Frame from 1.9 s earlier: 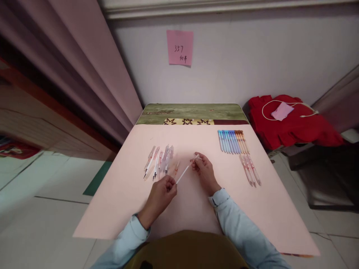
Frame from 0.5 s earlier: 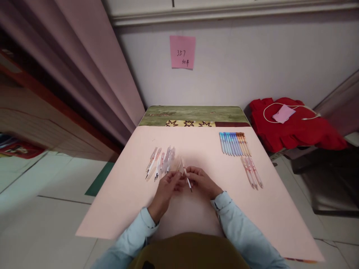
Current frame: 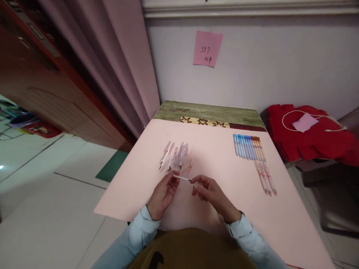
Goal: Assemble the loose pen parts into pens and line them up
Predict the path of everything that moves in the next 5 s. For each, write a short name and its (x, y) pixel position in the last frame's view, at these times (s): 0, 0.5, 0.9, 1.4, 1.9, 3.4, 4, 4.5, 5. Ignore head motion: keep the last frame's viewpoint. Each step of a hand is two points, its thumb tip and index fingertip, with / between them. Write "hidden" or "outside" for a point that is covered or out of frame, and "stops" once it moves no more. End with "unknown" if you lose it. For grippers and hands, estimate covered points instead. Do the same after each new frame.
white pen with pale pink barrel: (181, 178) (184, 177) (182, 180) (180, 181) (179, 181) (181, 181) (178, 184) (177, 180) (181, 170)
clear pen front section: hidden hidden hidden hidden hidden hidden hidden (188, 167) (207, 173)
short translucent orange pen part: (191, 164) (191, 164) (191, 164) (191, 164) (191, 164) (205, 172) (199, 167) stops
left hand: (174, 172)/(174, 172) (178, 176)/(179, 174) (178, 179)/(179, 177) (176, 179)/(178, 179) (174, 179)/(177, 178) (175, 179)/(177, 177) (174, 181)/(176, 179) (173, 179)/(175, 177) (180, 171)/(179, 168)
right hand: (193, 184)/(190, 184) (197, 180)/(198, 178) (195, 183)/(195, 182) (191, 188)/(192, 185) (195, 172)/(196, 170) (210, 176)/(213, 178) (190, 169)/(186, 170) (191, 174)/(189, 176) (214, 174)/(213, 170)

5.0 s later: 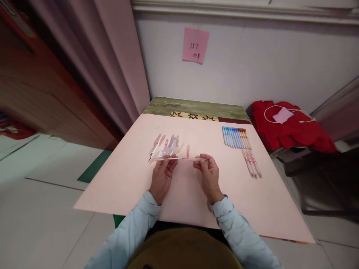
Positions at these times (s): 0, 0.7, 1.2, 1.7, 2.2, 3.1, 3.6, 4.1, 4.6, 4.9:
white pen with pale pink barrel: (170, 158) (170, 159) (170, 160) (171, 161) (172, 161) (175, 164) stops
clear pen front section: (196, 159) (195, 160) (195, 159) (194, 161) (192, 163) (188, 169) stops
left hand: (169, 159)/(168, 157) (169, 159)/(169, 158) (168, 160)/(168, 158) (170, 160)/(170, 158) (169, 160)/(170, 159) (175, 163)/(175, 162) stops
right hand: (202, 159)/(201, 157) (200, 160)/(199, 158) (202, 160)/(200, 158) (195, 163)/(196, 160) (192, 166)/(193, 163) (188, 168)/(187, 171) (188, 169)/(188, 173) (188, 168)/(186, 172) (186, 169)/(185, 172) (187, 168)/(186, 175)

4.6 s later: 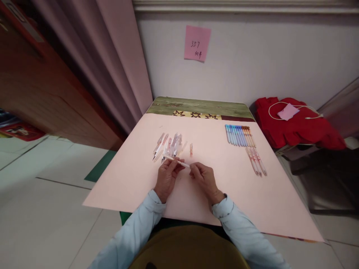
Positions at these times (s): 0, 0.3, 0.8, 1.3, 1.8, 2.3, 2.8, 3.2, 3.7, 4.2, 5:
white pen with pale pink barrel: (178, 161) (178, 161) (179, 163) (179, 163) (179, 163) (177, 164) (179, 163) (211, 154) (253, 154) (255, 155) (256, 158)
clear pen front section: (191, 167) (191, 168) (190, 169) (189, 169) (190, 168) (187, 170) (188, 168) (220, 163) (258, 163) (260, 165) (261, 170)
left hand: (177, 160)/(178, 159) (178, 160)/(178, 160) (178, 161)/(179, 161) (179, 161)/(180, 161) (182, 164)/(182, 163) (182, 164)/(182, 166) (186, 165)/(185, 166) (189, 166)/(186, 161) (190, 166)/(188, 163) stops
right hand: (190, 167)/(189, 170) (191, 166)/(190, 173) (191, 166)/(189, 175) (190, 167)/(190, 176) (188, 170)/(189, 169) (188, 169)/(188, 175) (187, 170)/(188, 170) (220, 161)/(219, 162) (251, 163)/(254, 165) (253, 162)/(270, 158) (254, 169)/(269, 165)

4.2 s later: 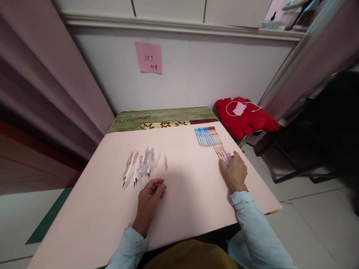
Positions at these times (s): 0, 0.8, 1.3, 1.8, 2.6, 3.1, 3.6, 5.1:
left hand: (165, 184)/(163, 181) (164, 185)/(163, 182) (165, 185)/(163, 182) (165, 186)/(164, 183) (116, 180)/(115, 178) (114, 187)/(114, 182) stops
right hand: (223, 160)/(234, 152) (225, 166)/(236, 159) (223, 164)/(232, 159) (223, 161)/(232, 156) (227, 188)/(232, 177) stops

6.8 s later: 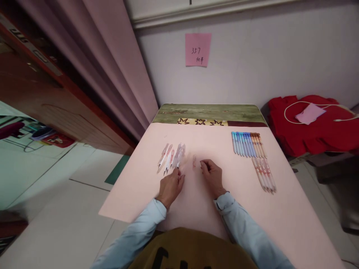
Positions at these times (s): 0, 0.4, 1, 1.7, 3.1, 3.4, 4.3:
thin white pen refill: hidden hidden (163, 161) (161, 162) (200, 165) (205, 158) (205, 156)
left hand: (183, 176)/(181, 176) (169, 170)/(168, 174) (163, 169)/(163, 172) (167, 172)/(165, 176) (178, 164)/(177, 166) (166, 149)/(165, 150) (173, 148)/(172, 148)
right hand: (203, 163)/(200, 163) (203, 163)/(200, 164) (202, 163)/(200, 164) (203, 163)/(200, 164) (199, 165)/(197, 171) (204, 160)/(201, 165) (202, 162)/(200, 159)

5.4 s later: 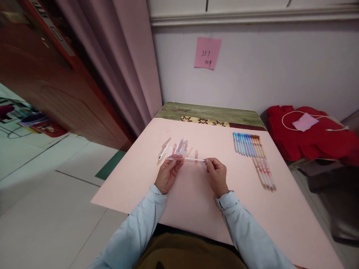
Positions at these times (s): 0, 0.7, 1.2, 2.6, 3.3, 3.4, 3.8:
thin white pen refill: (195, 160) (189, 164) (184, 165) (173, 158) (167, 156) (167, 156) (171, 158)
translucent pinkish pen barrel: (175, 158) (178, 162) (176, 163) (167, 158) stops
left hand: (176, 159)/(176, 157) (183, 164)/(184, 161) (185, 165)/(186, 164) (171, 157)/(172, 157) (166, 155)/(166, 154) (166, 155)/(166, 154) (171, 157)/(171, 155)
right hand: (207, 160)/(205, 163) (199, 164)/(198, 165) (193, 170)/(193, 171) (203, 163)/(201, 163) (192, 163)/(188, 161) (186, 166)/(182, 166) (183, 170)/(184, 173)

